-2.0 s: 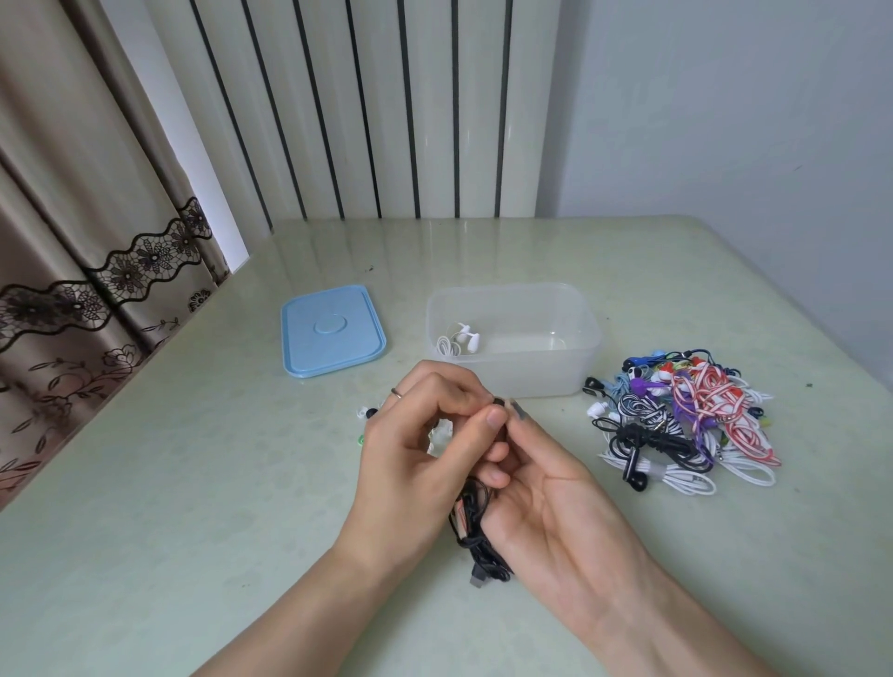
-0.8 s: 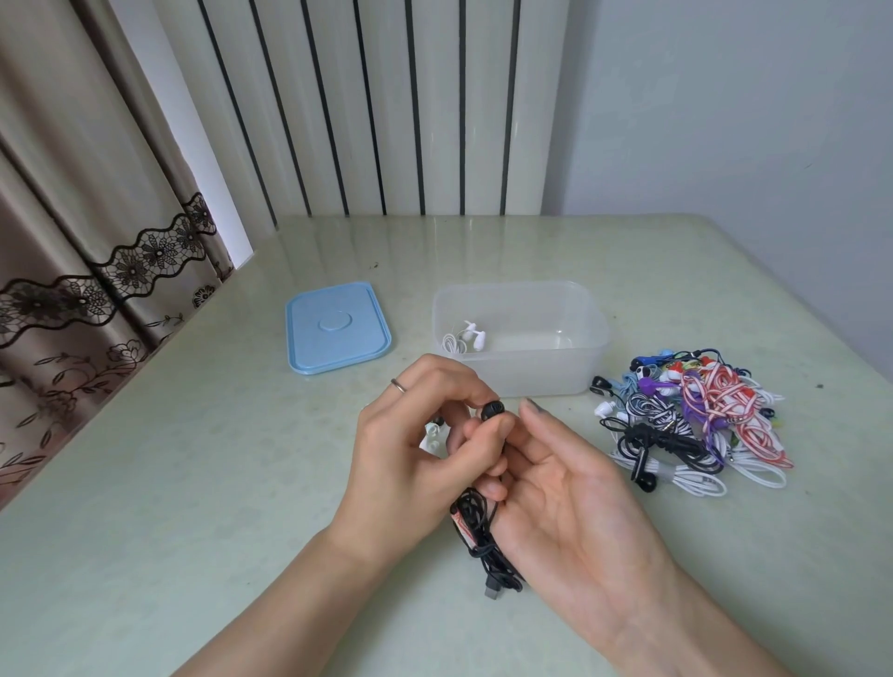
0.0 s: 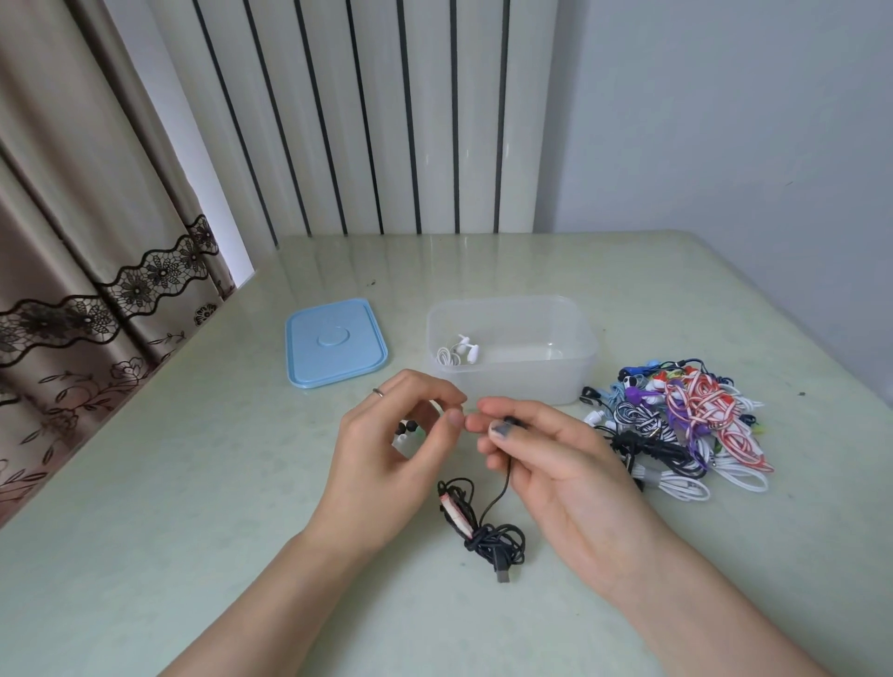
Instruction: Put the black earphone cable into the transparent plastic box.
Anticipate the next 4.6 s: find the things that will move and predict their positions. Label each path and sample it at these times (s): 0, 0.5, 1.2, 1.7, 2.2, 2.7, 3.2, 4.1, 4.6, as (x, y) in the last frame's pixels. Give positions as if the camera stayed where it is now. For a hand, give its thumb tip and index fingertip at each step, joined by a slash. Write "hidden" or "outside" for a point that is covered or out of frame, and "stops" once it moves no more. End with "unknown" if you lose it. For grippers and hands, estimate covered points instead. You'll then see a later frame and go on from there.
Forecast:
black earphones with rose-gold remote: (483, 536) (493, 526) (513, 497) (505, 472) (501, 477) (509, 495) stops
left hand: (455, 410)/(461, 410) (464, 440)/(477, 438) (479, 494)/(496, 438) (475, 450)/(464, 414) (460, 437)/(469, 424) (435, 427)/(446, 416) (426, 428)/(437, 424) (427, 436)/(448, 420) (420, 423)/(429, 420)
right hand: (493, 438)/(476, 411) (498, 433)/(519, 425) (531, 413)/(526, 396) (511, 434)/(499, 388) (491, 441)/(479, 413) (481, 438)/(481, 436) (488, 431)/(490, 428) (483, 440)/(486, 431) (484, 440)/(487, 431)

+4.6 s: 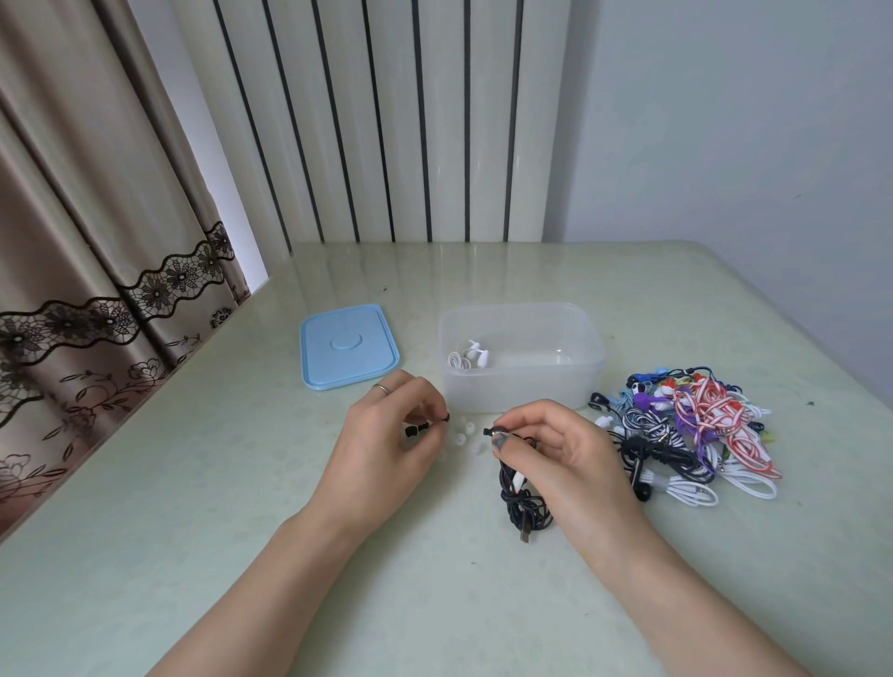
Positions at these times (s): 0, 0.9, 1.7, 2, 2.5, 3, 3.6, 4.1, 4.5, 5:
black earphones with rose-gold remote: (520, 496) (522, 495) (521, 494) (517, 489) (514, 485) (504, 480) (504, 485) (503, 489) (506, 492) (514, 500)
black silicone ear tip: (445, 417) (442, 413) (455, 416) (464, 418) (466, 418) (459, 416) (451, 414) (474, 419) (480, 421) (481, 428)
left hand: (432, 424)/(441, 422) (431, 424)/(451, 420) (453, 426)/(449, 437) (458, 427)/(463, 418) (464, 422)/(469, 422) (469, 427)/(465, 426) (445, 422)/(451, 415) (467, 427)/(464, 422) (474, 430)/(473, 424) (477, 431)/(489, 423)
right hand: (495, 442)/(497, 433) (493, 439)/(497, 432) (495, 431)/(497, 426) (502, 428)/(501, 426) (509, 423)/(509, 420) (505, 421)/(506, 417) (498, 423)/(498, 421) (494, 426)/(493, 418) stops

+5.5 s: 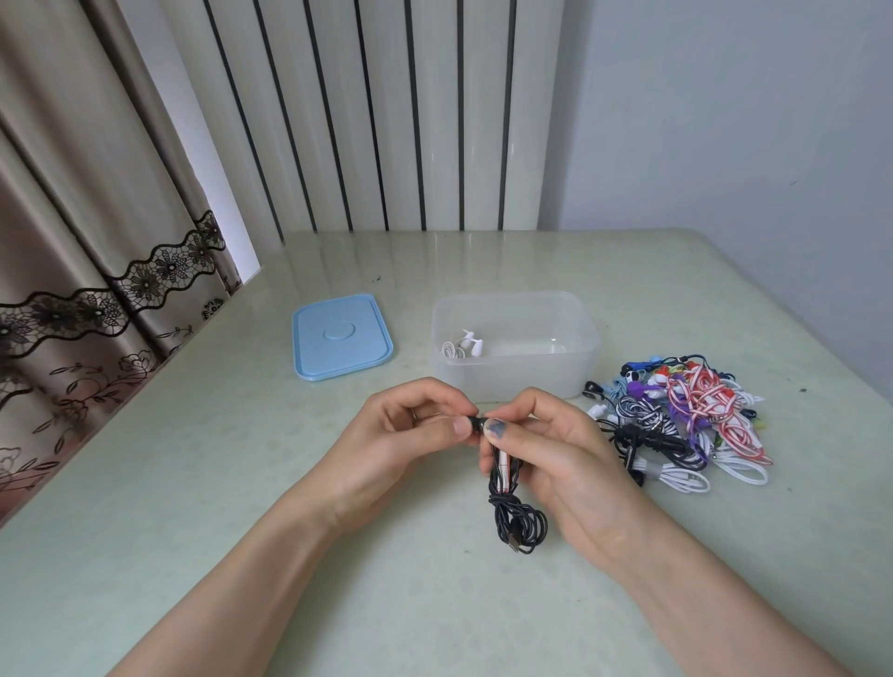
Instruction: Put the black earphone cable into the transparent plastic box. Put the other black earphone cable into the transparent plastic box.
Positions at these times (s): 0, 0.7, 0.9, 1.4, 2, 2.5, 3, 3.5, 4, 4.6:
black earphones with rose-gold remote: (511, 498) (502, 488) (481, 484) (463, 477) (533, 434) (486, 313) (465, 342) (470, 341) stops
all-black coiled earphones: (650, 440) (650, 440) (650, 440) (650, 440) (650, 440) (650, 440) (650, 440) (643, 445) (628, 416) (532, 392)
black silicone ear tip: (474, 422) (475, 411) (460, 411) (462, 413) (498, 408) hidden hidden hidden hidden hidden
left hand: (467, 420)/(473, 414) (477, 422)/(469, 412) (463, 420)/(465, 413) (463, 420)/(461, 418) (482, 402)/(480, 409) (431, 306)/(434, 304) (433, 316)/(436, 307) (509, 369)/(507, 353) (493, 417)/(489, 400) (505, 384)/(510, 394)
right hand: (482, 431)/(494, 431) (492, 422)/(480, 418) (480, 423)/(472, 412) (452, 470)/(482, 442) (501, 423)/(521, 421) (468, 294)/(486, 292) (493, 334)/(480, 347) (647, 409)/(617, 405) (652, 403)/(612, 403) (526, 402)/(507, 395)

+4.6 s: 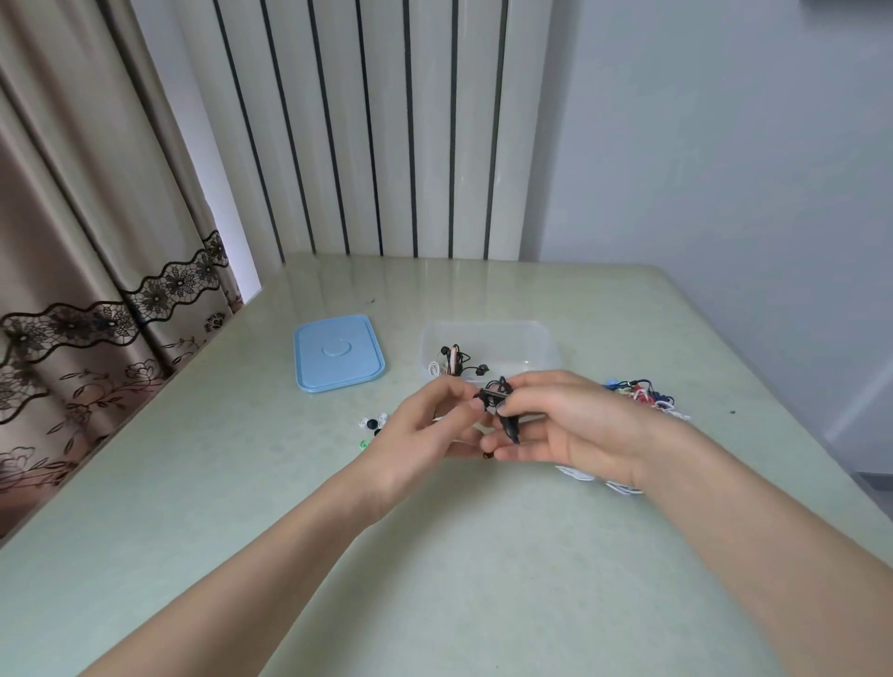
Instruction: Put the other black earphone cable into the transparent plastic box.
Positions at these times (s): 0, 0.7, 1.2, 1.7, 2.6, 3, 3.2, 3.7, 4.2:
all-black coiled earphones: (500, 406) (470, 412) (465, 419) (469, 430) (488, 453) stops
black silicone ear tip: (395, 429) (395, 429) (395, 429) (395, 429) (395, 429) (394, 429) (415, 419) (439, 431) (442, 432)
left hand: (480, 400)/(484, 408) (408, 402)/(416, 399) (443, 419)/(452, 414) (438, 416)/(444, 413) (382, 427)/(401, 423) (390, 428)/(398, 430) (406, 421)/(414, 422) (438, 438)/(434, 434) (441, 441)/(435, 432)
right hand: (496, 415)/(481, 408) (469, 416)/(463, 393) (460, 439)/(461, 404) (466, 440)/(454, 392) (462, 430)/(447, 420) (462, 427)/(452, 415) stops

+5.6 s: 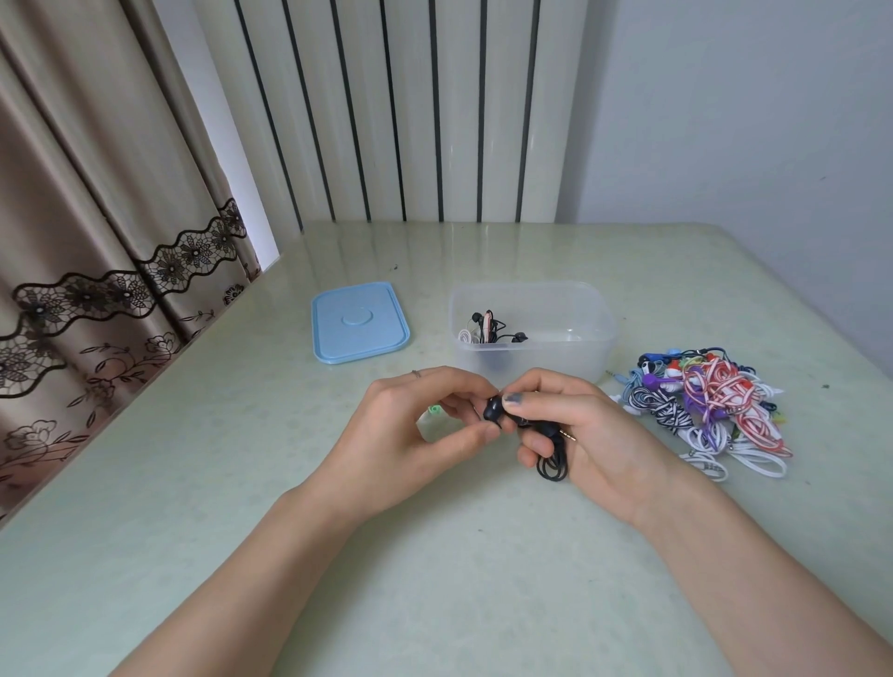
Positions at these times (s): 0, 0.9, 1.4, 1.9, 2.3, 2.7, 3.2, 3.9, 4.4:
all-black coiled earphones: (541, 431) (540, 434) (520, 443) (525, 440) (527, 438) (529, 438) (537, 430) (529, 433) (527, 432)
black silicone ear tip: (433, 399) (433, 399) (433, 399) (433, 399) (437, 398) (441, 401) (461, 394) (476, 402) (473, 405)
left hand: (488, 421)/(490, 400) (479, 419)/(484, 413) (470, 408)/(479, 395) (395, 397)/(411, 386) (427, 397)/(438, 395) (432, 404)/(437, 404) (449, 397)/(465, 393) (469, 413)/(489, 393) (467, 411)/(475, 383)
right hand: (502, 406)/(501, 408) (513, 404)/(485, 403) (491, 391)/(487, 413) (496, 403)/(496, 405) (499, 410)/(484, 405) (503, 404)/(489, 395) (514, 393)/(485, 377) (502, 397)/(496, 396) (509, 382)/(489, 361)

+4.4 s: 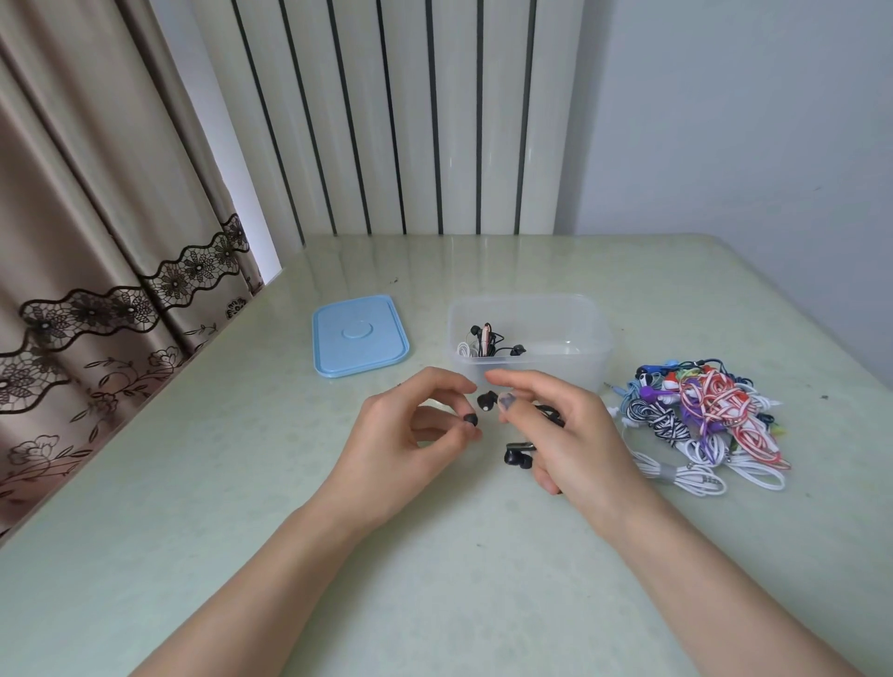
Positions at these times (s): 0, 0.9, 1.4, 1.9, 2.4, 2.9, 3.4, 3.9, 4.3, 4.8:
all-black coiled earphones: (525, 445) (519, 452) (517, 451) (514, 451) (514, 452) (525, 447) (523, 447) (529, 398) (548, 305) (513, 348)
left hand: (465, 425)/(473, 397) (476, 427)/(477, 418) (471, 424)/(484, 407) (473, 421)/(479, 411) (479, 420)/(478, 412) (486, 426)/(487, 408) (479, 416)/(479, 421) (481, 365)/(472, 382) (496, 291)/(496, 290) (492, 321)/(498, 318)
right hand: (507, 396)/(486, 375) (500, 405)/(499, 409) (497, 407)/(496, 412) (497, 409)/(495, 414) (498, 407)/(494, 417) (497, 408)/(487, 415) (494, 412)/(490, 419) (500, 356)/(491, 379) (523, 251)/(517, 280) (531, 337)/(518, 342)

